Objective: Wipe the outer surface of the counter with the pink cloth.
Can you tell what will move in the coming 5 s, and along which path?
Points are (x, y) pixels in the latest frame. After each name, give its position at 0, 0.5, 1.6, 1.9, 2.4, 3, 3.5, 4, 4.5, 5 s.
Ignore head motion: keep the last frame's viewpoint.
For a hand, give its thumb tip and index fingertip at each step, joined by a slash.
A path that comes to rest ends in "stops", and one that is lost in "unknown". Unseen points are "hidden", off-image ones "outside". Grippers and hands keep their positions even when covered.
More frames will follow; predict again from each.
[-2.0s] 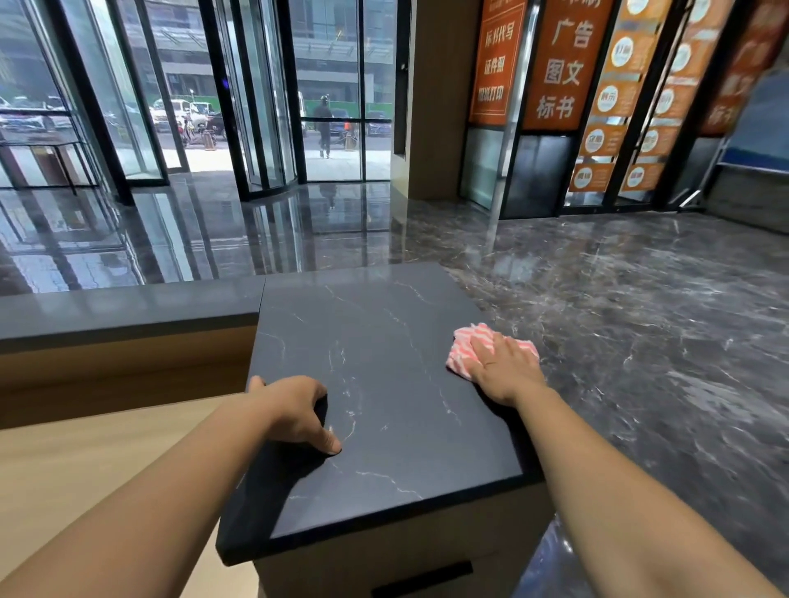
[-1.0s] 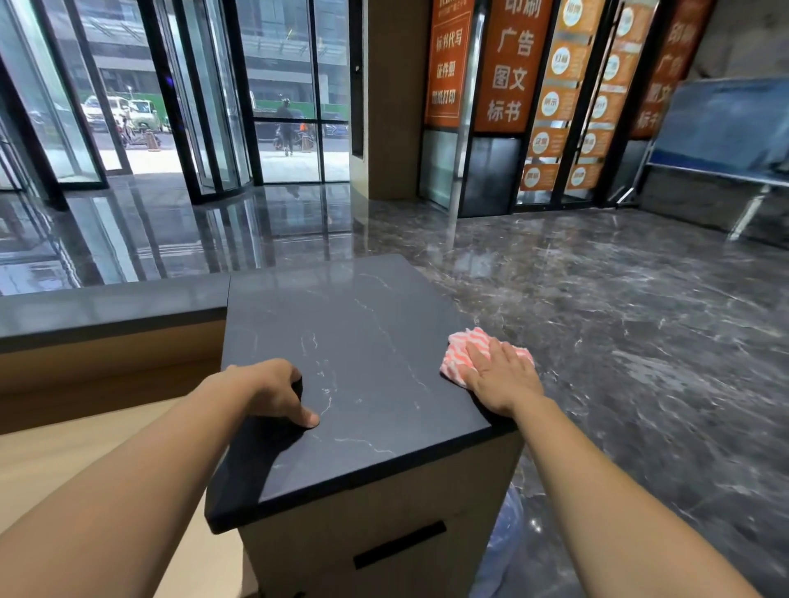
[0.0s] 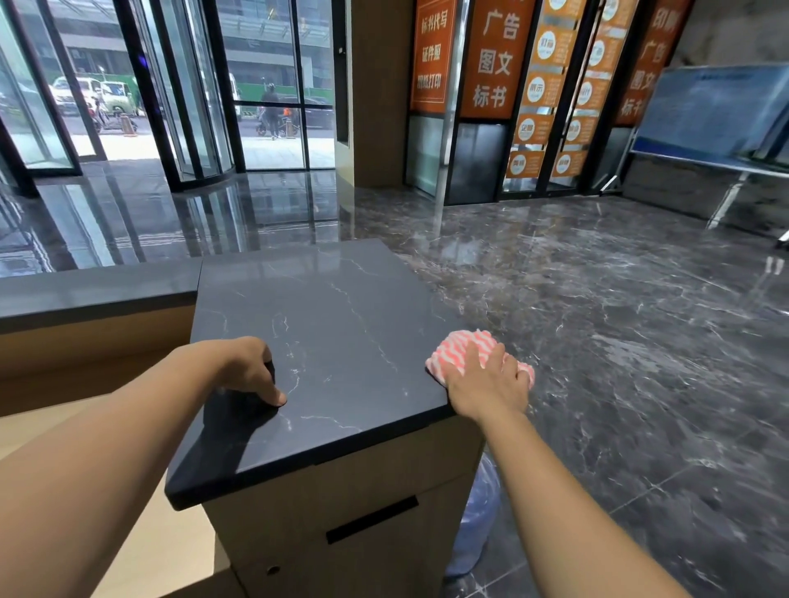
pink and white striped cloth: (475, 355) (344, 383) (331, 278) (265, 275) (278, 267) (232, 287) (249, 297) (273, 294) (237, 311) (304, 298)
left hand: (283, 402)/(265, 371) (287, 397)/(269, 369) (214, 308)/(197, 298) (191, 297)/(201, 306) (171, 283)/(181, 304) (160, 290)/(179, 309) (155, 304)/(177, 325) (191, 369)/(214, 344) (187, 379)/(215, 348) (182, 379)/(212, 351)
right hand: (453, 362)/(477, 341) (316, 407)/(337, 363) (316, 281)/(330, 261) (248, 279)/(255, 259) (261, 265)/(263, 257) (211, 288)/(214, 273) (228, 300)/(235, 282) (246, 299)/(259, 278) (211, 317)/(221, 293) (274, 298)/(291, 282)

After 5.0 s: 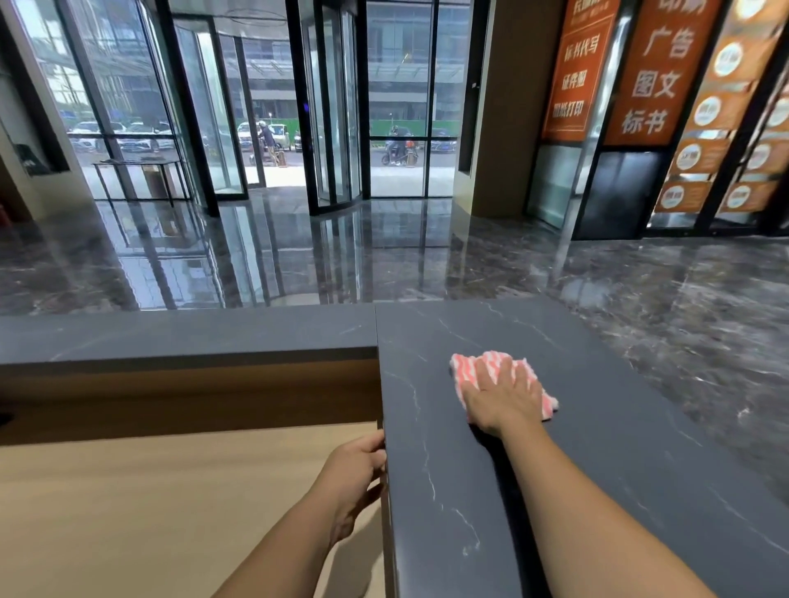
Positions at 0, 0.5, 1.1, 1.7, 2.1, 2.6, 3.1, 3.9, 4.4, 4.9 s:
pink and white striped cloth: (499, 379) (412, 411) (527, 409) (422, 449) (545, 435) (435, 476) (551, 473) (459, 537) (687, 523) (587, 557)
left hand: (381, 465)/(410, 436) (375, 411)/(396, 436) (372, 434)/(399, 464) (368, 440)/(402, 464) (377, 447)/(395, 492) (375, 451)/(413, 500) (400, 461)/(422, 520) (401, 500)/(412, 552) (481, 558)/(452, 545) (468, 561)/(452, 572)
right hand: (469, 376)/(481, 355) (386, 427)/(390, 386) (494, 410)/(506, 383) (394, 470)/(393, 425) (517, 447)/(521, 408) (395, 500)/(399, 444) (525, 498)/(524, 446) (425, 594)/(412, 519) (659, 550)/(647, 490) (571, 591)/(555, 512)

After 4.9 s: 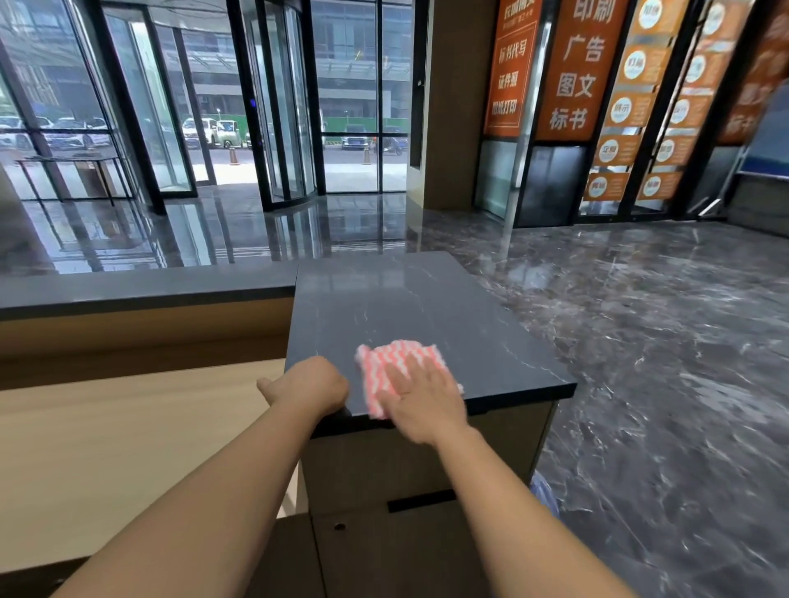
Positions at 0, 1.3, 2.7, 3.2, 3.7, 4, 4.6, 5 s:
pink and white striped cloth: (402, 371) (308, 340) (307, 325) (303, 380) (351, 392) (451, 380) (534, 370) (450, 380)
left hand: (328, 381)/(321, 393) (279, 362)/(287, 368) (269, 320)/(299, 332) (255, 377)/(294, 393) (329, 422)/(336, 403) (426, 406)/(433, 402) (501, 385)/(510, 386) (424, 404)/(429, 403)
right hand: (387, 386)/(388, 352) (275, 380)/(279, 335) (280, 356)/(284, 321) (268, 414)/(270, 373) (343, 425)/(331, 387) (451, 409)/(434, 373) (533, 397)/(521, 370) (441, 408)/(441, 379)

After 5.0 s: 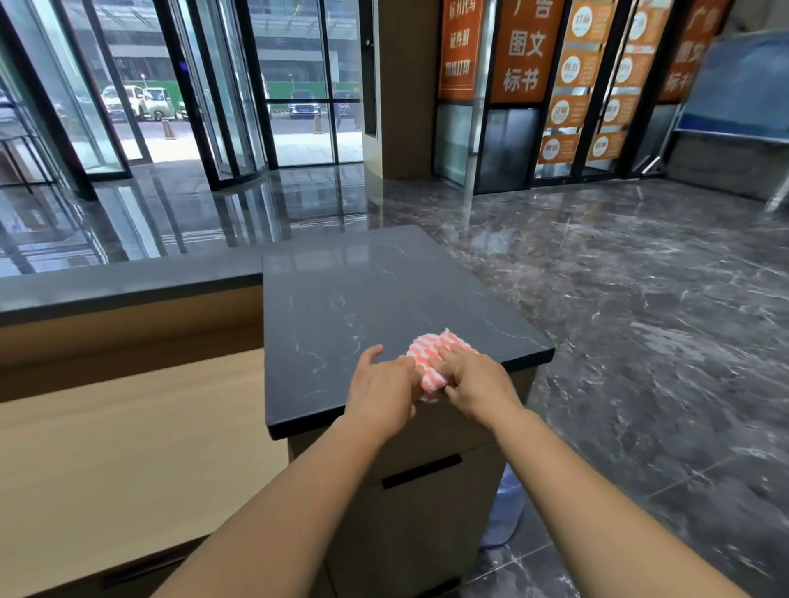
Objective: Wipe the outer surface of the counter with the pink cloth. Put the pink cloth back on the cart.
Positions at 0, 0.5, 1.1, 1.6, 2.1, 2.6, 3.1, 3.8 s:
pink and white striped cloth: (435, 358) (322, 386) (353, 406) (562, 459) outside outside outside outside
left hand: (413, 384)/(417, 382) (293, 432)/(312, 389) (331, 395)/(334, 403) (523, 431)/(496, 461) outside outside outside outside
right hand: (429, 386)/(425, 357) (306, 414)/(300, 395) (363, 423)/(359, 414) (646, 436)/(642, 477) outside outside outside outside

